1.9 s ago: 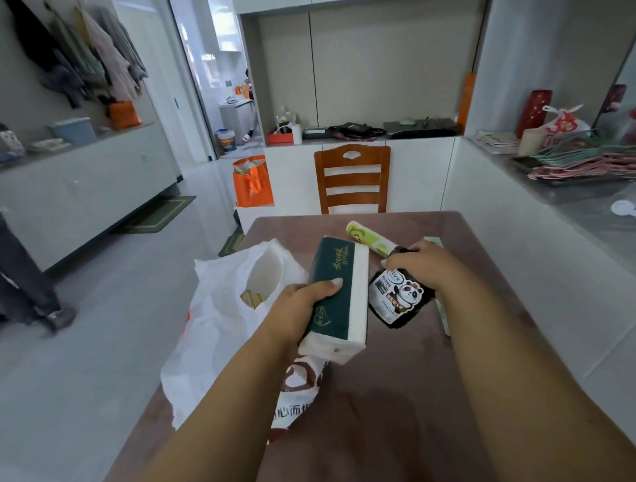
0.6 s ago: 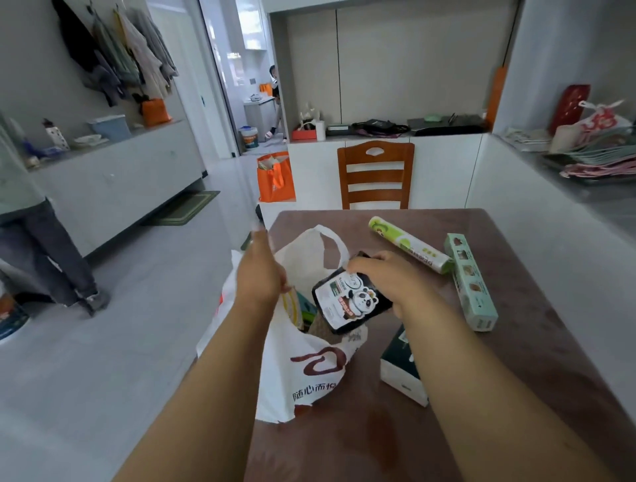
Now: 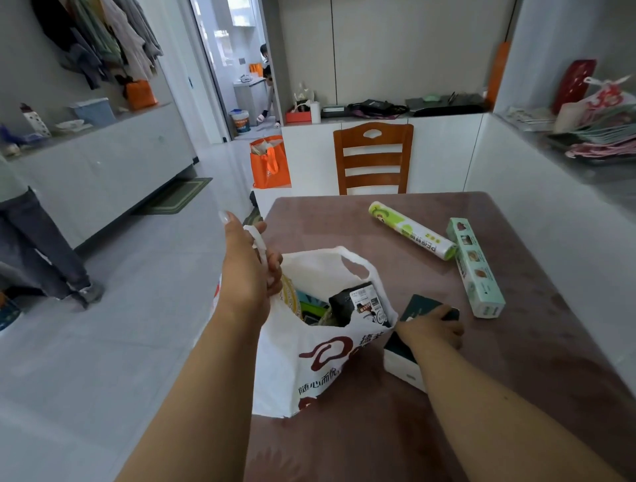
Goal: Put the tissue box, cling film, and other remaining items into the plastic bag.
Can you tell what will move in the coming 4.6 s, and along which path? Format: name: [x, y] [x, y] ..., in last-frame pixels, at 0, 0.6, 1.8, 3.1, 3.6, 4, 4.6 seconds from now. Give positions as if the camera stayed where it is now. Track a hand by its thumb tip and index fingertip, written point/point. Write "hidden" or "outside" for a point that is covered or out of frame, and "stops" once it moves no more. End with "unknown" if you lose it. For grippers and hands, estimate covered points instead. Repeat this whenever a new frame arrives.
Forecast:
white Dove plastic bag: [308, 333] [300, 341] [386, 283] [401, 296] stops
dark green tissue pack: [417, 340] [344, 271] [433, 250] stops
green and white cling film roll: [412, 231] [412, 231] [412, 231] [412, 231] [403, 207] [404, 186] [430, 139]
long mint green box: [474, 265] [474, 265] [474, 265] [474, 265] [474, 265] [474, 265] [490, 180]
left hand: [226, 211]/[273, 219] [217, 220]/[262, 229] [311, 182]/[305, 186] [343, 152]/[339, 166] [386, 190]/[381, 205] [409, 194]/[403, 210] [437, 147]/[433, 157]
right hand: [396, 321]/[453, 307] [326, 242]/[332, 253] [457, 187]/[449, 178] [457, 181]/[473, 192] [421, 244]/[433, 234] [414, 209]/[414, 215] [487, 179]/[494, 188]

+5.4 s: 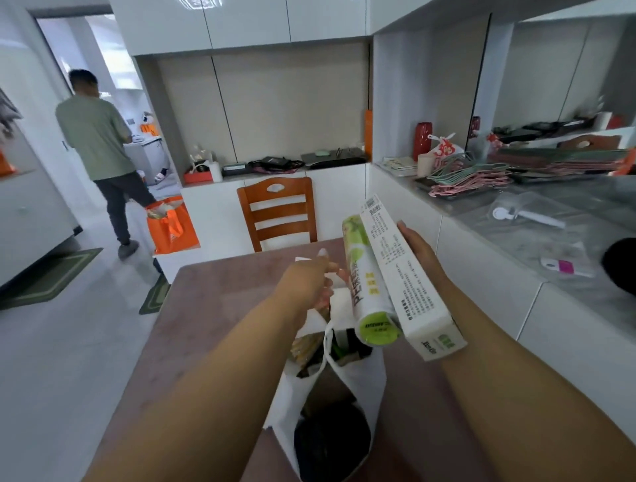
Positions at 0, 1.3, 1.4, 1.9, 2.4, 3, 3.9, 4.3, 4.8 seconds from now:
white Dove plastic bag: [328, 388] [301, 363] [301, 361] [302, 352] [299, 350] [293, 352] [303, 344] [298, 315] [302, 340]
green and white cling film roll: [367, 280] [300, 398] [287, 373] [256, 321] [267, 321] stops
long mint green box: [407, 276] [349, 337] [331, 317] [284, 282] [272, 283] [272, 283] [290, 301] [290, 301] [264, 289]
left hand: [325, 251]/[341, 273] [194, 253]/[238, 277] [187, 250]/[233, 272] [147, 240]/[213, 250] [166, 231]/[209, 245] [155, 231]/[205, 245] [171, 218]/[211, 232] [164, 179]/[206, 197] [188, 199]/[227, 220]
right hand: [397, 224]/[380, 236] [332, 297]/[324, 318] [331, 286]/[309, 312] [302, 276]/[290, 287] [278, 282]/[294, 253] [290, 295]/[280, 254] [367, 279]/[372, 256] [340, 181]/[343, 154] [284, 287]/[274, 261]

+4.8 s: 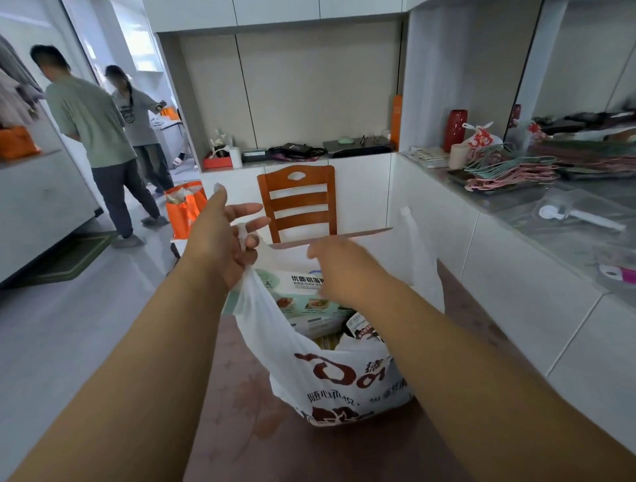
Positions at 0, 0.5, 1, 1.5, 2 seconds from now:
white Dove plastic bag: [333, 343] [337, 342] [338, 341] [323, 322] [318, 332]
long mint green box: [303, 291] [332, 289] [325, 290] stops
left hand: [222, 187]/[262, 211] [222, 188]/[260, 210] [231, 186]/[267, 210] [248, 168]/[264, 190] [264, 209]/[258, 218]
right hand: [322, 288]/[311, 258] [351, 291]/[330, 281] [386, 242]/[403, 212] [406, 207]/[409, 181] [366, 223]/[380, 205]

